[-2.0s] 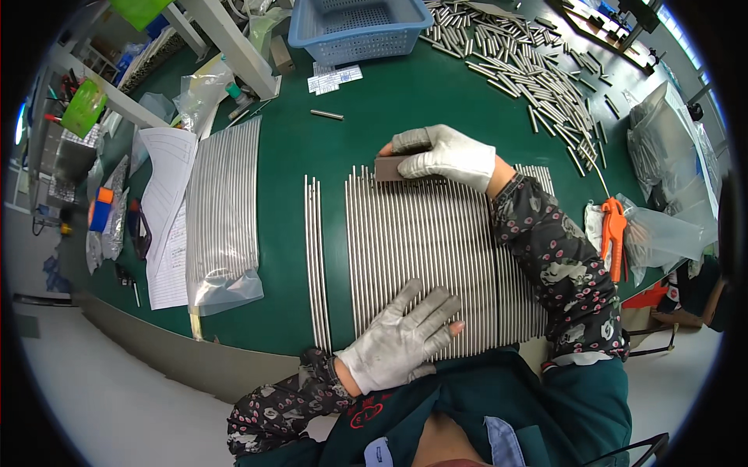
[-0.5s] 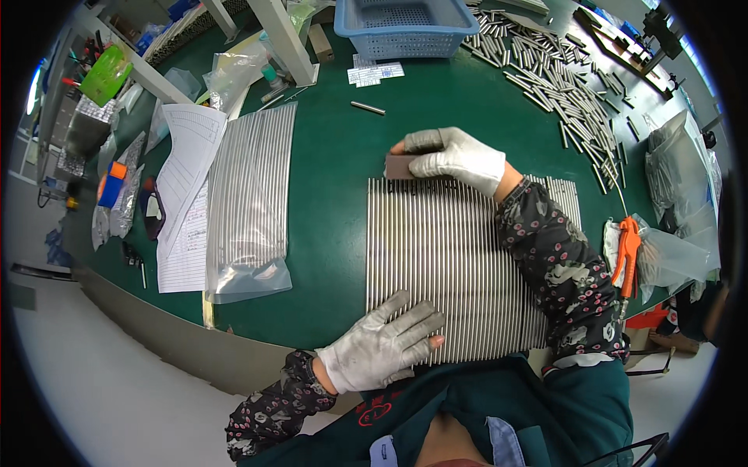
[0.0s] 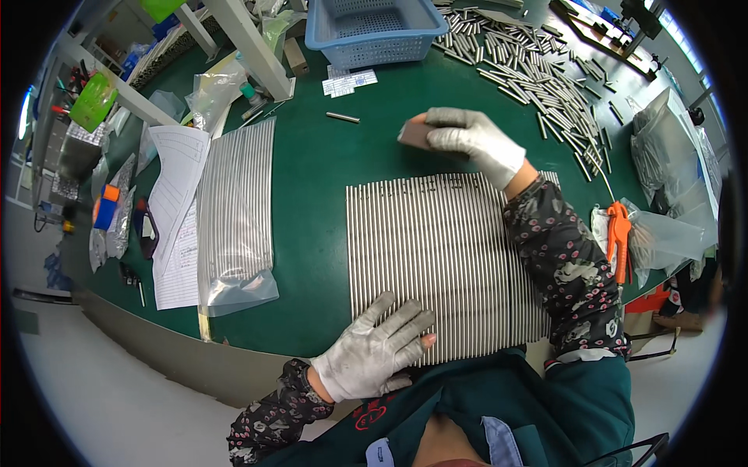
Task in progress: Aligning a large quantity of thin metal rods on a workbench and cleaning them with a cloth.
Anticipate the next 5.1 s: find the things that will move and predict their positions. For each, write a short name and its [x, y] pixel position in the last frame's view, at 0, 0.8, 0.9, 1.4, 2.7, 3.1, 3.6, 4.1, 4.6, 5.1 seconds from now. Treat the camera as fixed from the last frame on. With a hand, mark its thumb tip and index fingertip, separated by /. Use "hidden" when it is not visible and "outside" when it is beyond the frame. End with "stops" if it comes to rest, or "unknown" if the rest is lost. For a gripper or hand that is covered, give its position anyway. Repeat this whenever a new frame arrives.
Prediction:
brown sanding block: [417, 135] [581, 245] [579, 247] [573, 244] [569, 246] stops
row of long thin metal rods: [444, 266] [457, 258] [458, 257] [459, 257] [460, 265] stops
left hand: [409, 383]/[434, 336] [448, 369]/[474, 314] [464, 370]/[493, 316] [485, 370]/[508, 316] [437, 144]/[441, 107] [485, 241]/[511, 197] [469, 213]/[500, 177] [450, 162]/[483, 172] [462, 164]/[470, 155] [469, 166]/[466, 156]
right hand: [429, 143]/[418, 124] [581, 260]/[586, 227] [576, 264]/[585, 227] [570, 263]/[583, 226] [565, 266]/[581, 232] stops

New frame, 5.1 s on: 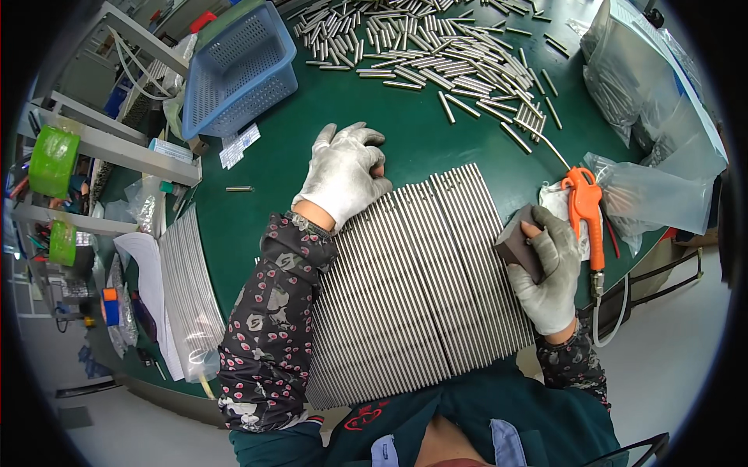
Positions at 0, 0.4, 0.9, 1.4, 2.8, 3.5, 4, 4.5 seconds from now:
brown sanding block: [518, 243] [516, 243] [515, 241] [516, 242] [527, 238] [541, 233] [539, 228] [530, 241]
row of long thin metal rods: [397, 291] [397, 291] [397, 291] [396, 289] [396, 277] stops
left hand: [379, 183]/[370, 176] [334, 145]/[331, 136] [368, 210]/[356, 146] [440, 339]/[463, 270] [500, 368]/[507, 307] [519, 354]/[521, 292] [526, 348]/[521, 288] [505, 318]/[510, 254]
right hand: [520, 269]/[527, 226] [517, 269]/[526, 226] [517, 267]/[526, 226] [516, 265]/[527, 225] [521, 263]/[538, 219] [535, 259]/[551, 213] [533, 256]/[548, 213] [528, 254]/[546, 210]

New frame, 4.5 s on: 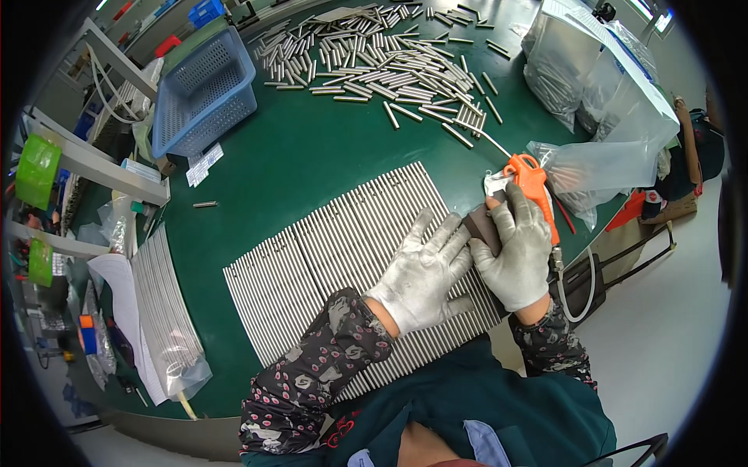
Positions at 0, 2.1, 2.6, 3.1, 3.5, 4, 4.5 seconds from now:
brown sanding block: [483, 228] [333, 198] [371, 183] [321, 205] [423, 152] [414, 178] [317, 202]
row of long thin metal rods: [359, 278] [336, 286] [348, 279] [342, 282] [352, 277] [350, 297] [346, 298]
left hand: [470, 304]/[466, 244] [431, 221]/[480, 225] [488, 281]/[494, 243] [483, 293]/[490, 243] [482, 299]/[484, 238] [346, 366]/[342, 302] [356, 361]/[353, 305]
right hand: [483, 240]/[494, 197] [336, 209]/[329, 178] [369, 188]/[373, 170] [323, 210]/[323, 188] [425, 166]/[422, 127] [413, 187]/[412, 155] [316, 209]/[320, 184]

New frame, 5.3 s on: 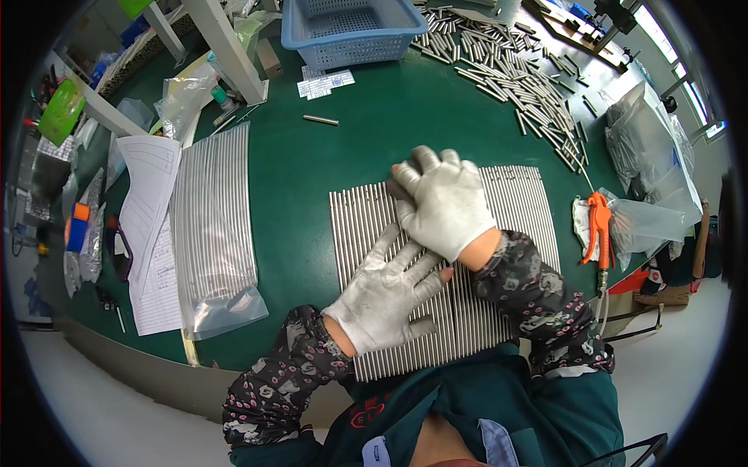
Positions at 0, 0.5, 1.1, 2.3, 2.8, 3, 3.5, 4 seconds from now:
brown sanding block: [397, 188] [407, 173] [400, 178] [439, 176] [339, 194] [377, 179] [499, 183] [540, 237]
left hand: [433, 326]/[443, 273] [440, 325]/[450, 270] [440, 321]/[449, 269] [424, 326]/[433, 270] [421, 325]/[431, 275] [427, 326]/[433, 274] [419, 329]/[435, 272] [441, 337]/[459, 277]
right hand: [404, 195]/[405, 171] [408, 176]/[413, 157] [400, 179]/[404, 164] [438, 174]/[442, 158] [342, 200]/[343, 177] [371, 183]/[375, 168] [499, 194]/[498, 162] [539, 249]/[545, 212]

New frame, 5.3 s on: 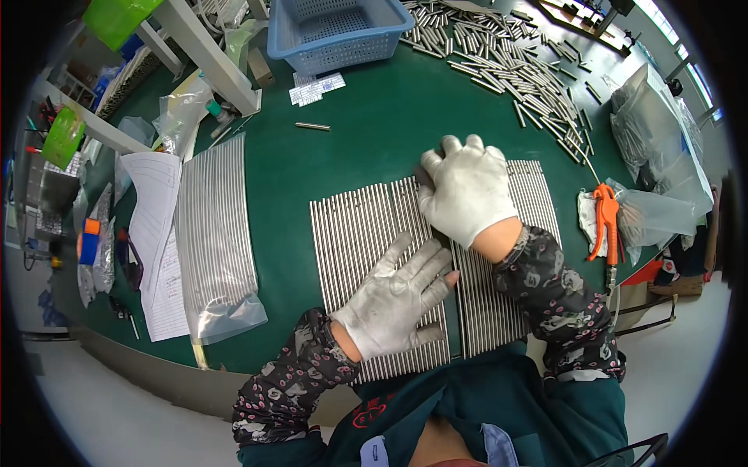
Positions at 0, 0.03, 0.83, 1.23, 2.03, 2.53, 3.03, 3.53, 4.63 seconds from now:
brown sanding block: [423, 176] [422, 173] [418, 174] [549, 215] [561, 231] [444, 175] [519, 167] [586, 235] [489, 175]
left hand: [440, 336]/[450, 275] [441, 337]/[451, 274] [440, 331]/[446, 275] [439, 338]/[459, 275] [473, 335]/[499, 275] [484, 329]/[496, 278] [481, 329]/[502, 273] [536, 308]/[556, 255] [528, 309]/[531, 269]
right hand: [415, 188]/[421, 161] [424, 183]/[430, 157] [421, 180]/[430, 167] [549, 222]/[554, 194] [562, 239]/[569, 206] [450, 180]/[452, 163] [518, 169]/[521, 153] [584, 248]/[595, 210] [489, 178]/[493, 165]

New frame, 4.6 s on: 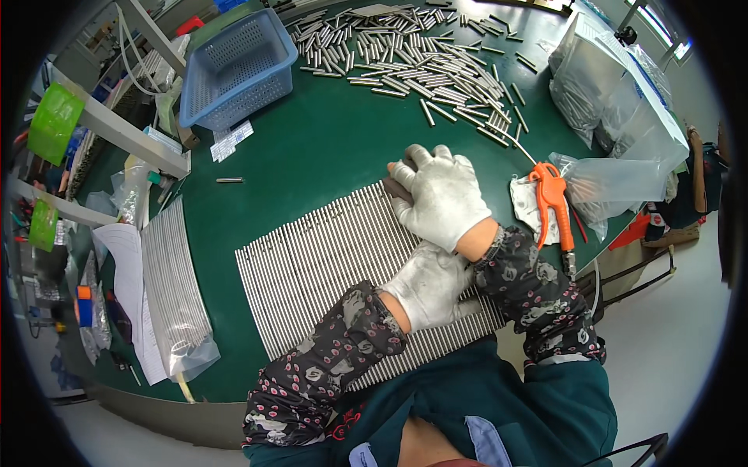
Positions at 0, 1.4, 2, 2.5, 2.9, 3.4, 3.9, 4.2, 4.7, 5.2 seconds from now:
brown sanding block: [397, 188] [479, 152] stops
orange air blow gun: [552, 196] [555, 143] [547, 113] [525, 107] stops
stained white cloth: [528, 207] [528, 207] [528, 207] [555, 187] [435, 280] [345, 211] [337, 342] [322, 350] [309, 288] [307, 246]
left hand: [474, 312]/[473, 270] [456, 302]/[472, 254] [458, 300]/[473, 250] [478, 360]/[503, 308] [475, 360]/[505, 315] [490, 356]/[506, 312] [489, 348]/[508, 312] [486, 348]/[504, 314] [488, 342]/[510, 315] [422, 388]/[427, 339]
right hand: [395, 192]/[402, 176] [577, 198]/[585, 195] [548, 154]/[558, 138] [560, 184]/[558, 168] [445, 272]/[443, 257] [370, 238]/[352, 225] [358, 339]/[319, 316] [342, 334]/[303, 313] [342, 302]/[295, 280] [327, 260]/[296, 227]

